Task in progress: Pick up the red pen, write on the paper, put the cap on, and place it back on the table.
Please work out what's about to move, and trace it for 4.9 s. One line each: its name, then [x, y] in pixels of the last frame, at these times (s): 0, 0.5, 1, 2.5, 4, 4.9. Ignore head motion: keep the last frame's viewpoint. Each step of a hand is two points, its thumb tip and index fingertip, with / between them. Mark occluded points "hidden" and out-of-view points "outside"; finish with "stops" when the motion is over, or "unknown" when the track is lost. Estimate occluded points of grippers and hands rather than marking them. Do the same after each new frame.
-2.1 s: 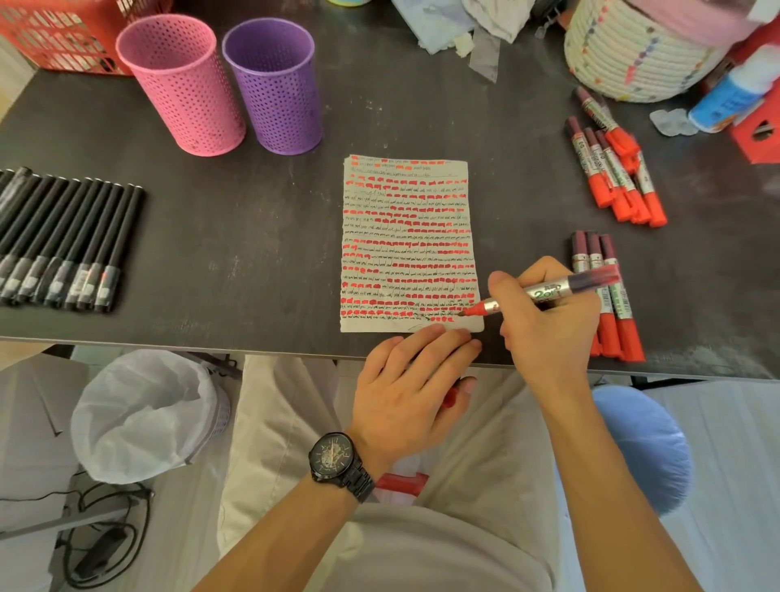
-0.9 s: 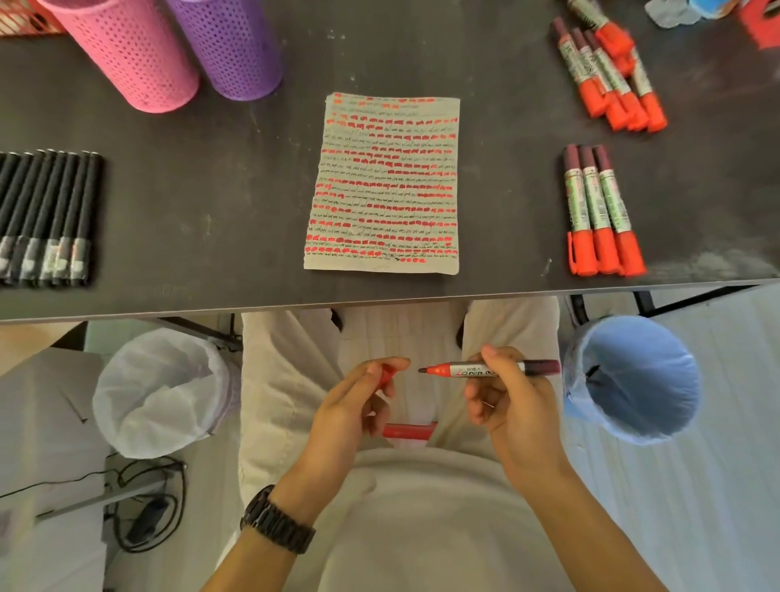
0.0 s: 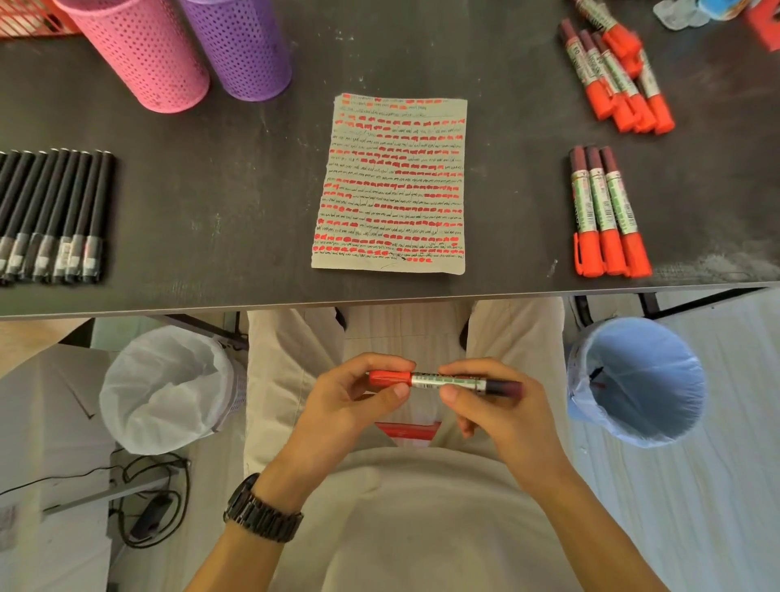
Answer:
red marker pen: [453, 383] [440, 381] [423, 391] [605, 268] [667, 190] [650, 185]
red marker cap: [390, 378] [380, 372] [367, 369] [489, 281] [671, 254] [661, 246]
left hand: [406, 389]/[411, 367] [396, 385]/[398, 361] [389, 378]/[388, 344] [435, 209]/[424, 273] [368, 200]/[364, 160] [369, 196]/[362, 152]
right hand: [443, 390]/[440, 372] [455, 394]/[451, 379] [429, 397]/[421, 404] [517, 297]/[481, 287] [618, 201]/[639, 184] [617, 36]/[629, 35]

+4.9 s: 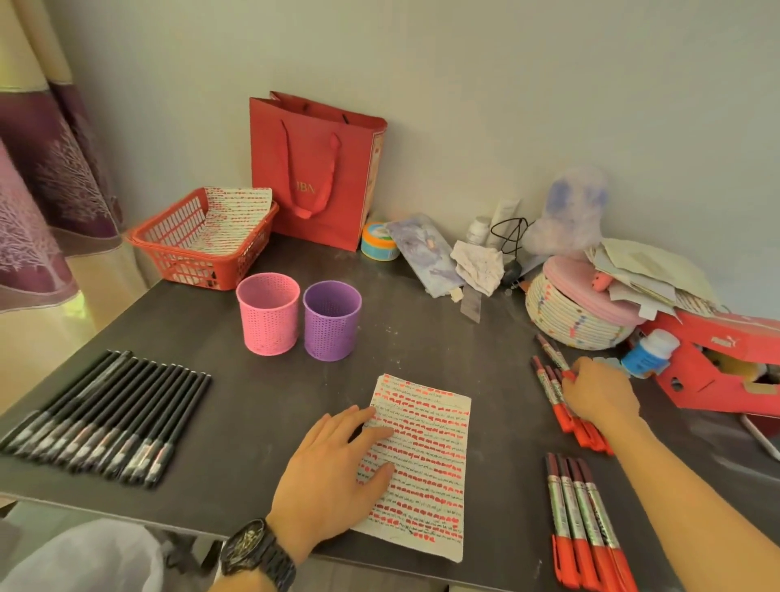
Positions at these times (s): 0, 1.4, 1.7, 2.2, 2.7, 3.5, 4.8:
red marker pen: [558, 359] [520, 589] outside outside [539, 541] [503, 520] [527, 547]
left hand: [393, 462]/[392, 420] [457, 564]/outside [472, 583]/outside [420, 586]/outside outside/[453, 585] outside/[449, 565] outside/[452, 570]
right hand: [570, 377]/[578, 376] [524, 555]/[491, 563] [548, 569]/outside [617, 524]/outside [512, 486]/[494, 506] [465, 496]/[478, 523] [486, 501]/[497, 538]

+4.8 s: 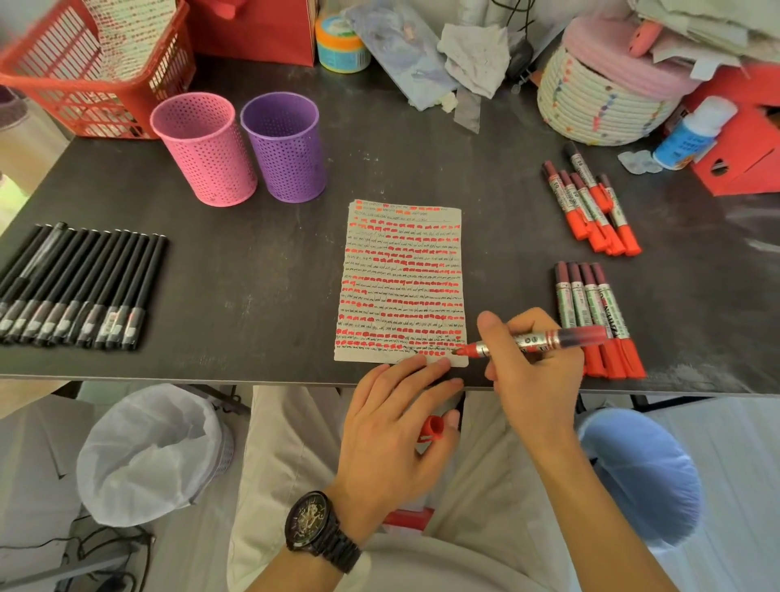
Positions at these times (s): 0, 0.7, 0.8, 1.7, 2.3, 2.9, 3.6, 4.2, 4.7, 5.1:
red marker pen: [530, 342] [511, 447] [508, 449] [459, 454] [435, 417] [476, 381] [592, 350] [717, 281] [659, 308] [653, 303]
red marker cap: [431, 428] [399, 462] [395, 454] [405, 447] [393, 382] [441, 363] [515, 348] [688, 338] [659, 359] [658, 356]
left hand: [452, 405]/[455, 379] [420, 465]/[412, 455] [419, 460]/[413, 444] [422, 456]/[427, 433] [377, 307]/[406, 297] [395, 252]/[385, 325] [452, 278]/[449, 337] [369, 276]/[378, 234] [381, 289]/[381, 263] [381, 290]/[383, 259]
right hand: [487, 313]/[499, 344] [509, 427]/[486, 441] [505, 413]/[480, 445] [493, 440]/[465, 437] [443, 433]/[426, 426] [462, 402]/[455, 403] [509, 355]/[495, 349] [659, 300]/[679, 293] [630, 316]/[637, 312] [632, 290]/[638, 298]

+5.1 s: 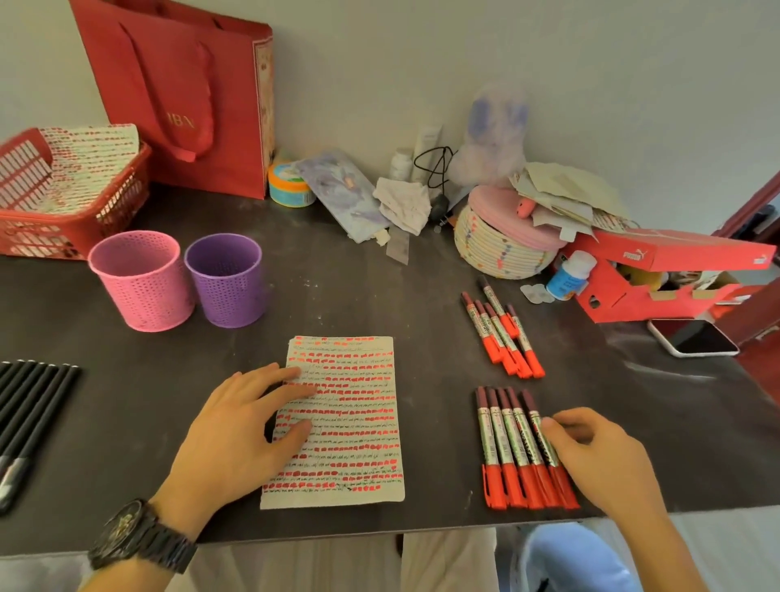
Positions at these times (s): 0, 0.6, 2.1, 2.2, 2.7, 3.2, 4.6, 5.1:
red marker pen: [480, 325] [475, 321] [420, 575] [423, 589] [548, 535] [475, 463] [448, 461] [449, 460]
red marker cap: [492, 350] hidden hidden hidden outside [371, 557] hidden hidden
left hand: [311, 423]/[316, 387] [312, 419]/[316, 377] [371, 536]/outside [370, 545]/outside [369, 566]/outside [395, 555]/[385, 546] [386, 531]/[397, 531] [387, 530]/[397, 531]
right hand: [540, 415]/[546, 422] [477, 334]/[496, 326] [436, 525]/[420, 560] [447, 509]/[450, 584] [584, 435]/[599, 520] [439, 426]/[442, 449] [410, 444]/[424, 474] [412, 445]/[426, 474]

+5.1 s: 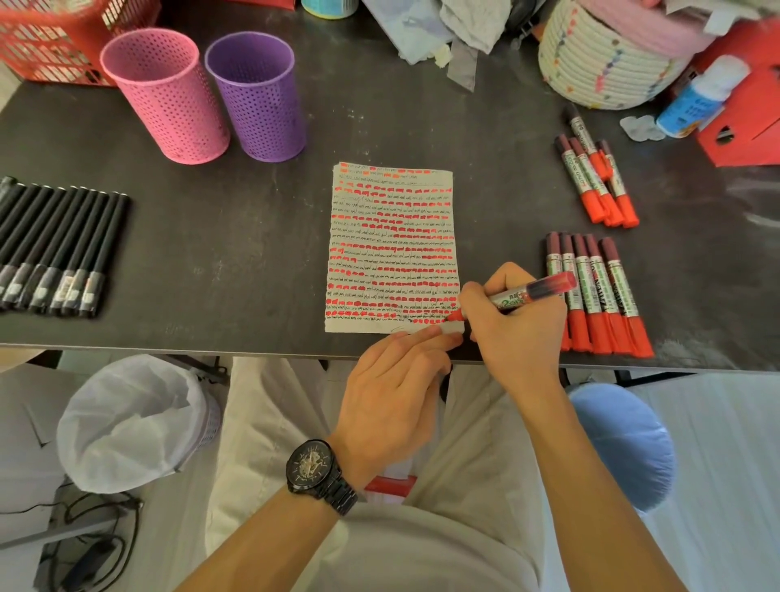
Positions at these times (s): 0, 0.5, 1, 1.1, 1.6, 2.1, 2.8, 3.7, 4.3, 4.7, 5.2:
red marker pen: [512, 298] [522, 300] [528, 389] [493, 407] [471, 416] [458, 419] [410, 441] [494, 347] [432, 320] [610, 267] [683, 274]
red marker cap: hidden hidden [369, 411] [367, 432] [362, 436] [375, 430] hidden [448, 313] [391, 294] [517, 278] [690, 324]
left hand: [441, 355]/[451, 358] [436, 359]/[448, 360] [395, 400]/[399, 386] [389, 432]/[386, 423] [381, 433]/[395, 408] [381, 421]/[402, 419] [376, 413]/[396, 431] [386, 202]/[355, 277] [339, 174]/[305, 253] [478, 242]/[499, 254] [370, 252]/[363, 203]
right hand: [470, 284]/[484, 311] [478, 282]/[489, 308] [503, 346]/[487, 365] [489, 393]/[456, 390] [481, 383]/[455, 408] [464, 389]/[446, 419] [427, 433]/[418, 438] [491, 365]/[447, 364] [436, 309]/[420, 329] [527, 281]/[496, 272] [642, 286]/[654, 278]

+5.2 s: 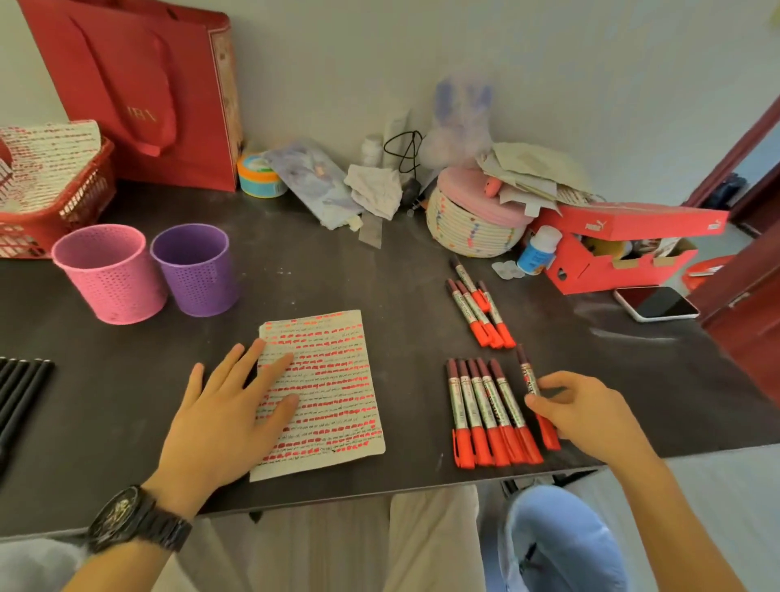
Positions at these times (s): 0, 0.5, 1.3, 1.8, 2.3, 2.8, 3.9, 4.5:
red marker pen: [534, 393] [522, 404] [516, 409] stops
red marker cap: [548, 433] [540, 442] [534, 446] stops
red marker pen: [466, 310] [466, 310] [461, 304] [444, 284] [372, 437] [384, 529] [432, 420] [427, 422]
red marker cap: [480, 334] [480, 334] [461, 328] [446, 324] hidden hidden [368, 535] [367, 530]
left hand: [292, 395]/[288, 348] [291, 394]/[286, 347] [295, 391]/[285, 344] [294, 389]/[289, 345] [331, 481]/[337, 463] [345, 509]/[336, 576] [382, 500]/[381, 478] [376, 493]/[377, 461]
right hand: [523, 398]/[532, 390] [523, 398]/[525, 396] [461, 318]/[480, 309] [447, 296]/[440, 303] [350, 491]/[336, 470] [383, 504]/[371, 520] [460, 378]/[394, 399] [394, 411]/[404, 432]

